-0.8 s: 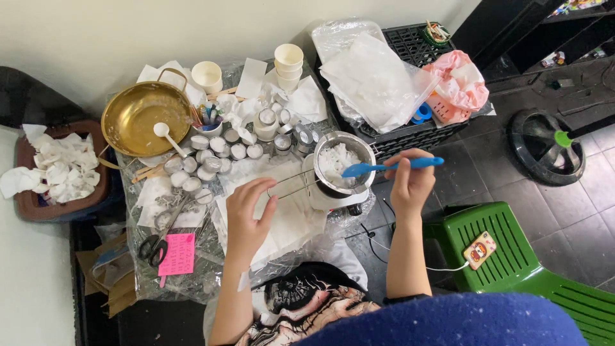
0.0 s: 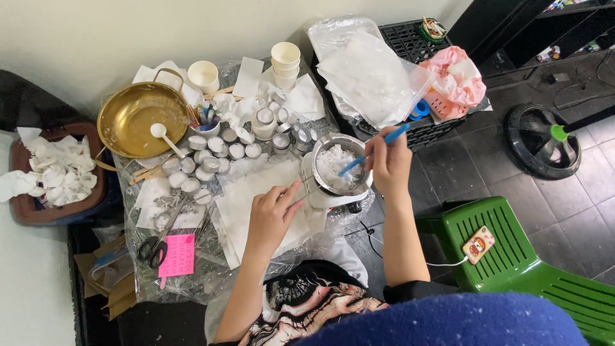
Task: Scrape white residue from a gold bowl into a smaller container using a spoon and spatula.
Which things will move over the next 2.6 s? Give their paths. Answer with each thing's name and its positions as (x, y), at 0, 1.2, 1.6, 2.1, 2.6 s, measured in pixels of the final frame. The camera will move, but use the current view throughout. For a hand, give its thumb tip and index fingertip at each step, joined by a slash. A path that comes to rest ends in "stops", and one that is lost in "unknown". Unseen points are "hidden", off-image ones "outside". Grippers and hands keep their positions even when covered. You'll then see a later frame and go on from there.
blue spatula: (375, 150) (346, 145) (357, 150) (357, 146) (356, 151)
right hand: (377, 138)/(377, 138) (349, 136)/(346, 137) (359, 140)/(358, 139) (360, 138)/(362, 137) (355, 143)/(359, 144)

